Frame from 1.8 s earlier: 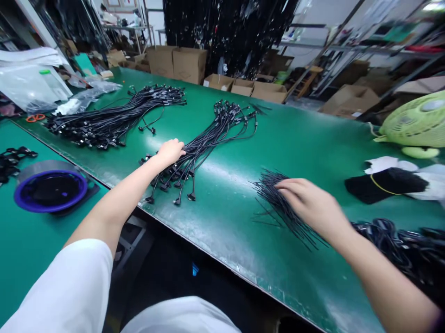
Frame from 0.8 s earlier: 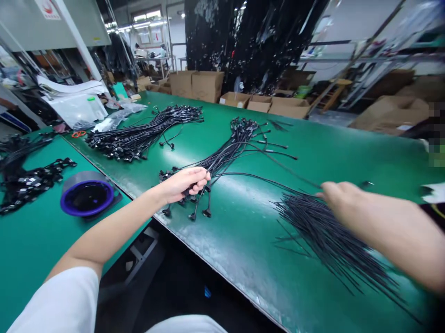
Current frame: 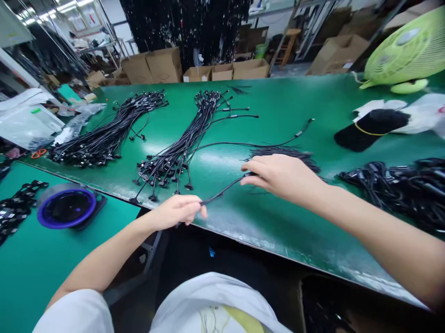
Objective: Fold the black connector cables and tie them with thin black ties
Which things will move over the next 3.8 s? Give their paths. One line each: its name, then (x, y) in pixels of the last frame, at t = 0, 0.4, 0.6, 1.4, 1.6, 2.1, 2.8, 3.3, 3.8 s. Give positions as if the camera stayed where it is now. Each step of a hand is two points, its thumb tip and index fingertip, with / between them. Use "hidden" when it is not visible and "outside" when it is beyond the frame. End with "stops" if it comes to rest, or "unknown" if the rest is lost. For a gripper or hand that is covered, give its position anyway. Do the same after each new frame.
black connector cable: (226, 189) (203, 169) (188, 162) (220, 188) (224, 195) (227, 220) (227, 231) (230, 235) (236, 209)
left hand: (196, 200)/(201, 211) (155, 182)/(166, 182) (165, 176)/(173, 180) (209, 194)/(215, 211) (212, 196)/(215, 211) (234, 221)/(234, 226) (234, 226)/(225, 238) (244, 220)/(235, 238) (232, 211)/(229, 225)
right hand: (241, 180)/(245, 175) (287, 165)/(278, 165) (257, 200)/(260, 203) (234, 179)/(236, 193) (239, 184)/(230, 189) (229, 186)/(223, 192) (238, 227)/(234, 226) (248, 231)/(247, 232) (295, 156)/(293, 162)

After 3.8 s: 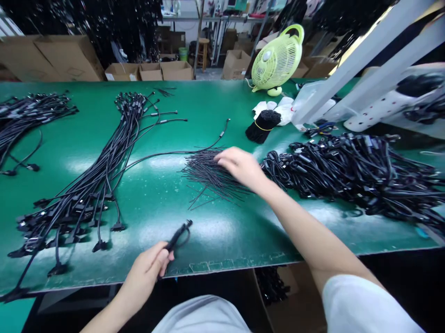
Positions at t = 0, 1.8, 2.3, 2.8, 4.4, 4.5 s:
black connector cable: (177, 240) (145, 234) (137, 288) (159, 245) hidden hidden
thin black tie: hidden hidden (138, 286) (160, 251) hidden hidden
left hand: (171, 247)/(173, 263) (139, 236)/(158, 227) (107, 257)/(156, 267) (164, 270)/(167, 240) (57, 198)/(61, 197) (67, 213)/(77, 216)

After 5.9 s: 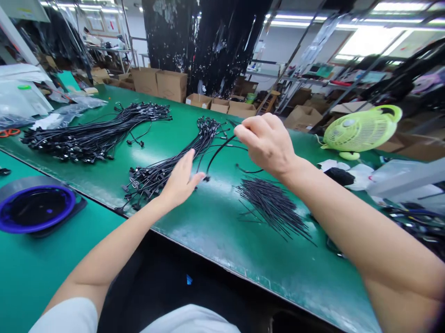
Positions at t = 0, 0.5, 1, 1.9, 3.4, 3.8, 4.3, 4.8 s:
black connector cable: (229, 141) (245, 180) (219, 233) (203, 224) (219, 250) (212, 234) (218, 229) (218, 272)
left hand: (202, 178)/(201, 166) (173, 211)/(180, 216) (185, 209)/(186, 209) (200, 224)/(205, 225) (227, 245)/(229, 267) (218, 234)/(220, 244) (222, 232)/(216, 246) (228, 271)/(217, 283)

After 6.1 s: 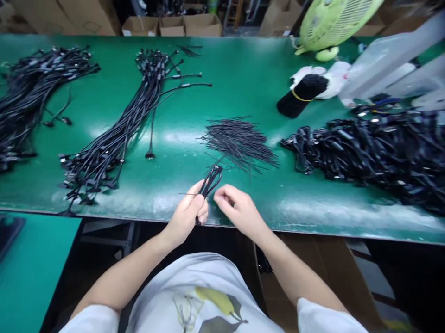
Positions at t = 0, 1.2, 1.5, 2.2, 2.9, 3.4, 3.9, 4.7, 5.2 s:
black connector cable: (208, 190) (173, 186) (171, 205) (170, 209) (226, 206) hidden hidden hidden hidden
black connector cable: hidden hidden hidden hidden hidden hidden hidden (111, 155) (65, 87)
thin black tie: (197, 194) (172, 194) (172, 206) (171, 208) (226, 206) hidden hidden hidden hidden
left hand: (203, 195)/(207, 184) (165, 191)/(184, 180) (157, 207)/(183, 218) (174, 210)/(186, 195) (226, 214)/(225, 220) (150, 189)/(149, 179) (122, 163)/(119, 158) (71, 214)/(84, 203) (21, 234)/(48, 245)
right hand: (223, 194)/(223, 200) (172, 200)/(185, 207) (177, 198)/(184, 208) (176, 206)/(177, 216) (234, 174)/(231, 177) unknown

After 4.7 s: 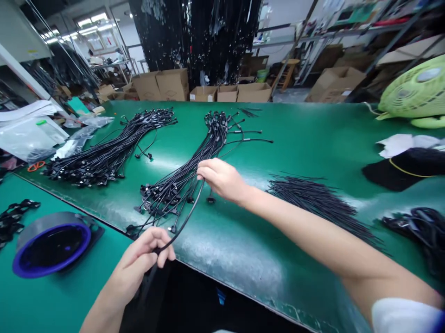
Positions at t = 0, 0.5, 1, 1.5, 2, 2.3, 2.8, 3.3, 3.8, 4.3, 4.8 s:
black connector cable: (197, 199) (209, 159) (227, 276) (201, 238) (242, 275) (239, 282) (217, 262) (211, 255) (220, 256) (244, 292) (259, 318)
left hand: (162, 250)/(172, 241) (136, 262)/(141, 276) (174, 280)/(185, 266) (143, 247)/(153, 241) (230, 294)/(240, 308) (223, 273)/(229, 295) (196, 250)/(206, 271) (189, 243)/(198, 266) (206, 260)/(213, 274) (232, 297)/(240, 319) outside/(269, 332)

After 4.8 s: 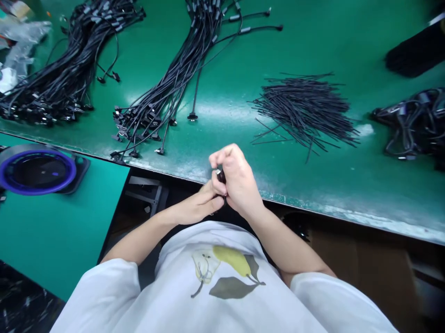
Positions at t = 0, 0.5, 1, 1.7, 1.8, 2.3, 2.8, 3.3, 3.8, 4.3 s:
black connector cable: (220, 186) (226, 188) (234, 190) (200, 156) (203, 157) (202, 157) (231, 178) (233, 176) (235, 174) (248, 158)
left hand: (225, 200)/(230, 197) (229, 192)/(234, 203) (232, 192)/(241, 206) (200, 154)/(207, 164) (203, 155)/(210, 165) (204, 157)/(208, 162) (228, 177)/(231, 192) (231, 173)/(226, 188) (228, 176)/(224, 185) (249, 162)/(249, 170)
right hand: (222, 158)/(218, 166) (230, 141)/(218, 160) (234, 144)/(231, 165) (217, 183)/(210, 178) (218, 180)/(209, 179) (220, 179)/(207, 175) (232, 133)/(226, 138) (239, 172)/(235, 167) (281, 166)/(282, 159) (319, 141)/(317, 145)

